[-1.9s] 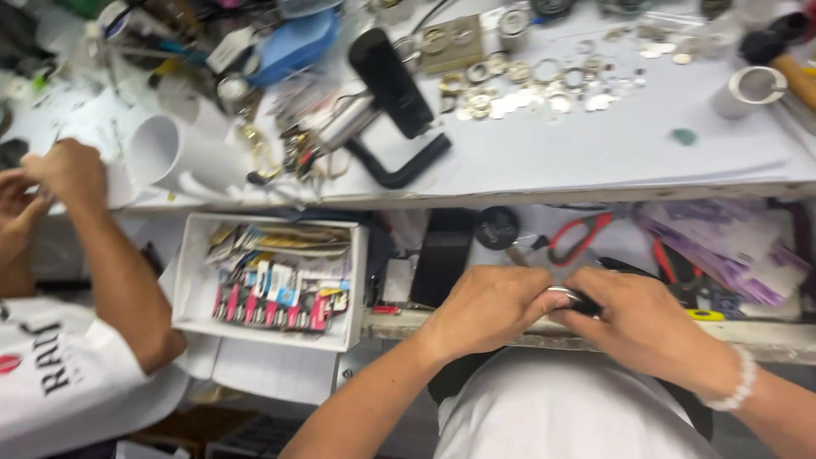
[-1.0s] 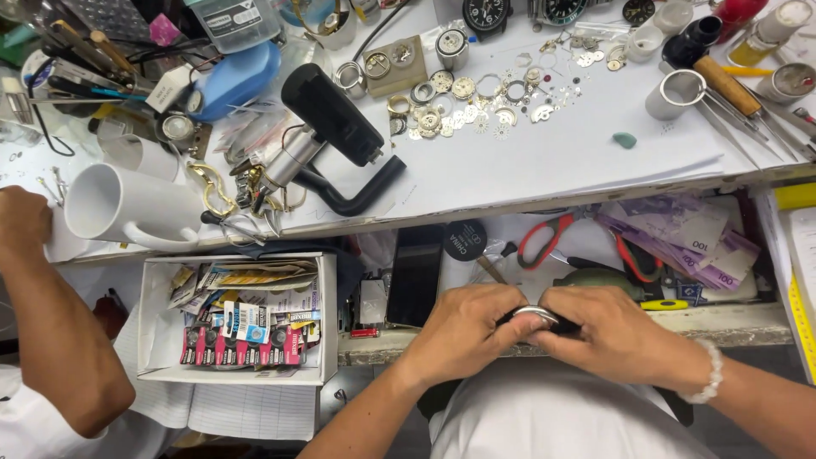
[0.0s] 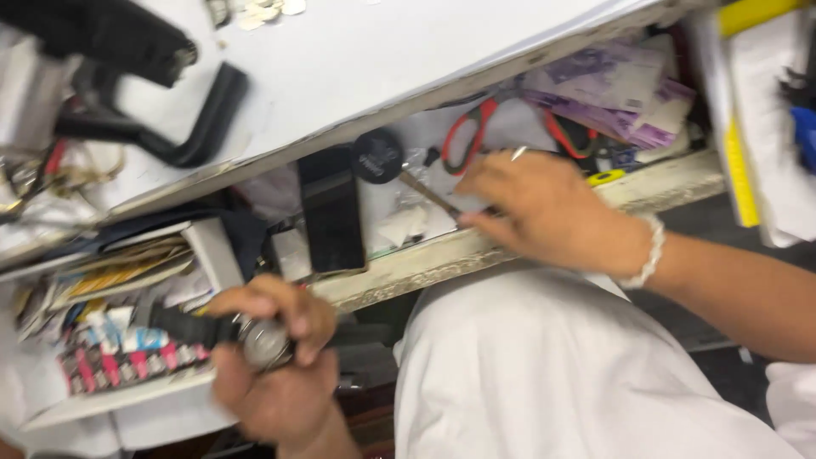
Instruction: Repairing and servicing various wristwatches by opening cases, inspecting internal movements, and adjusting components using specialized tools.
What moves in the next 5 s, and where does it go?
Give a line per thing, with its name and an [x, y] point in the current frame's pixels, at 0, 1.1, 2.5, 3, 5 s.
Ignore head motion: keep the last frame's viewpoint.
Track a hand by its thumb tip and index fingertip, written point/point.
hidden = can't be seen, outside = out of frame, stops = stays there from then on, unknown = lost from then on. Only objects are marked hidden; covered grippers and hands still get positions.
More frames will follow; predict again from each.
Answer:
wristwatch with black strap and red bezel: [264, 342] [362, 297] [328, 302] [348, 274] [366, 259]
stack of purple banknotes: [609, 92] [609, 92] [572, 89] [601, 103] [601, 103]
left hand: [225, 349]/[269, 319] [366, 289]/[377, 296] [290, 277]/[318, 257] [331, 257]/[371, 241] [378, 269]/[394, 233]
right hand: [461, 220]/[462, 191] [578, 173]/[580, 133] [592, 115]/[583, 108] [574, 156]/[580, 146] unknown

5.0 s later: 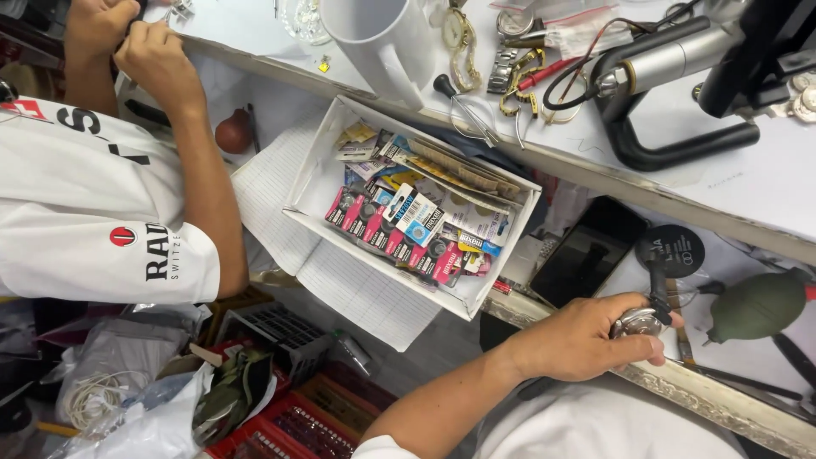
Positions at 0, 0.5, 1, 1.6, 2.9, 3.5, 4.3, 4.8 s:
wristwatch with black strap and red bezel: [636, 326] [648, 320] [625, 336] [634, 338] [755, 362] [765, 364] [768, 358] [768, 394]
left hand: [658, 347]/[679, 329] [666, 345]/[686, 316] [661, 358]/[673, 330] [655, 346]/[668, 332] [777, 426]/[798, 353] [789, 436]/outside [803, 443]/outside outside/[803, 406]

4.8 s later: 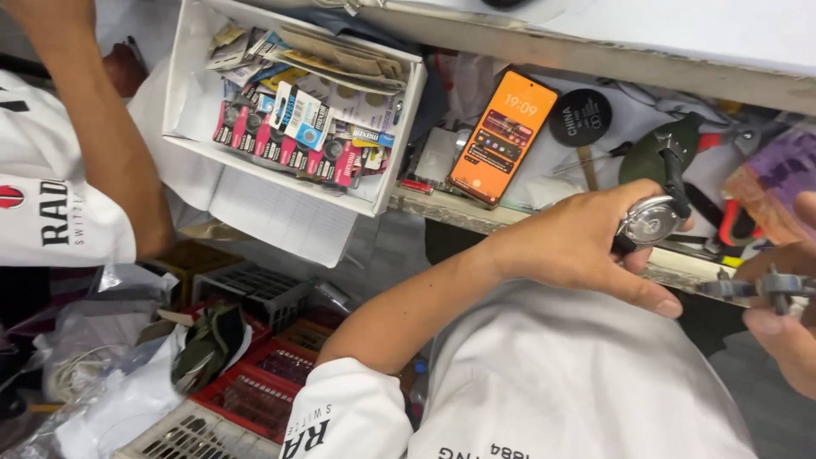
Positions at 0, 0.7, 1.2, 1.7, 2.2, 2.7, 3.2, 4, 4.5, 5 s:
wristwatch with black strap and red bezel: [650, 222] [651, 228] [655, 232] [659, 240] [666, 247] [674, 272] [677, 285] [659, 256] [638, 235] [612, 219]
gray metal case-back wrench: [765, 288] [719, 276] [705, 281] [693, 281] [686, 280] [683, 295] [685, 305] [662, 274] [649, 255] [620, 231]
left hand: [676, 312]/[688, 230] [678, 327]/[664, 220] [663, 333]/[665, 229] [663, 324]/[673, 242] [654, 300]/[669, 245] [635, 309]/[663, 257] [632, 316]/[663, 265] [731, 307]/[666, 255] [699, 282]/[650, 226] [639, 233]/[631, 215]
right hand: [749, 296]/[793, 204] [695, 291]/[752, 206] [722, 288]/[731, 218] [683, 290]/[717, 212] [685, 284]/[700, 213] [694, 298]/[709, 223] [699, 323]/[696, 236] [673, 278]/[678, 208] [648, 259]/[671, 188] [624, 241]/[637, 166]

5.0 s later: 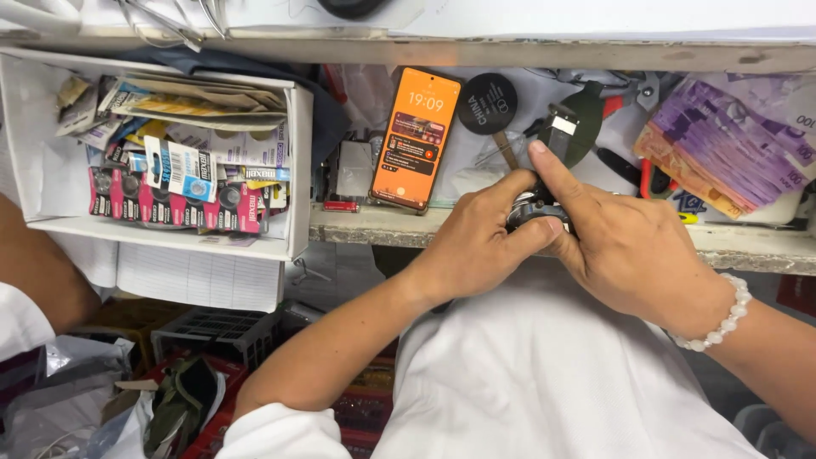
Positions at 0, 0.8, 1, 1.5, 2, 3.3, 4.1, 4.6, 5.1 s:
wristwatch with black strap and red bezel: [529, 212] [503, 196] [503, 195] [563, 236] [501, 204] [651, 168] [682, 131] [673, 134] [679, 130]
gray metal case-back wrench: [542, 218] [505, 205] [504, 204] [579, 266] [644, 166] hidden [664, 186] stops
left hand: [554, 224]/[548, 201] [524, 208]/[514, 184] [527, 209]/[515, 186] [552, 217]/[542, 255] [496, 158]/[518, 160] [689, 116]/[647, 143] [725, 60]/[682, 96] [731, 62]/[684, 99] [745, 58]/[696, 93]
right hand: [549, 226]/[543, 150] [525, 211]/[530, 137] [529, 212]/[533, 137] [552, 301]/[573, 193] [640, 179]/[657, 151] [678, 168]/[663, 155] [727, 133]/[700, 130] [693, 145]/[690, 128] [708, 136]/[688, 127]

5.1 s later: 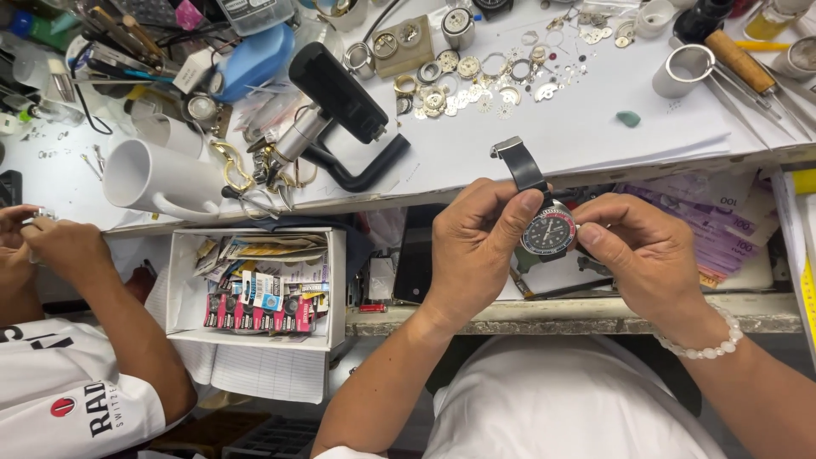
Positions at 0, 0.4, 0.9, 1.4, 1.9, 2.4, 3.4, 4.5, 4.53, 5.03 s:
wristwatch with black strap and red bezel: [547, 231] [552, 227] [556, 224] [554, 227] [554, 231] [556, 229] [589, 416] [606, 457] [606, 458] [610, 442]
left hand: [533, 197]/[535, 212] [543, 191]/[542, 205] [547, 188]/[543, 201] [546, 189]/[540, 206] [546, 192]/[540, 208] [549, 194]/[548, 204] [581, 382]/[587, 379] [717, 455]/outside [716, 448]/[751, 456] [489, 295]/[504, 293]
right hand: [583, 230]/[573, 225] [587, 227]/[579, 225] [591, 223]/[583, 224] [588, 222]/[581, 230] [589, 226]/[581, 235] [588, 231]/[581, 232] [600, 357]/[593, 357] [597, 350]/[590, 347] [597, 350]/[593, 350] [622, 345]/[613, 347]

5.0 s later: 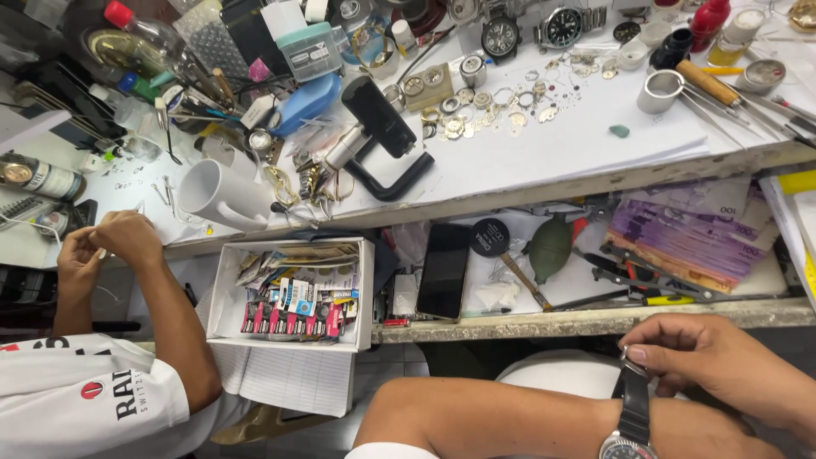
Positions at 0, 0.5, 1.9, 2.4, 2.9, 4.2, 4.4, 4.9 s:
wristwatch with black strap and red bezel: [626, 449] [627, 401] [536, 322] [515, 287] [517, 272] [533, 253] [534, 252] [538, 258]
left hand: [504, 328]/[519, 326] [113, 214]/[149, 209] [439, 269]/[428, 279] [748, 262]/[730, 238] [739, 236]/[726, 210] [618, 144]/[647, 162] [606, 139]/[643, 155] [608, 143]/[637, 159]
right hand: [629, 349]/[621, 353] [640, 368]/[616, 373] [359, 262]/[359, 257] [605, 366]/[568, 328] [577, 318]/[563, 326] [548, 257]/[556, 241] [539, 256]/[549, 245] [554, 268]/[553, 259]

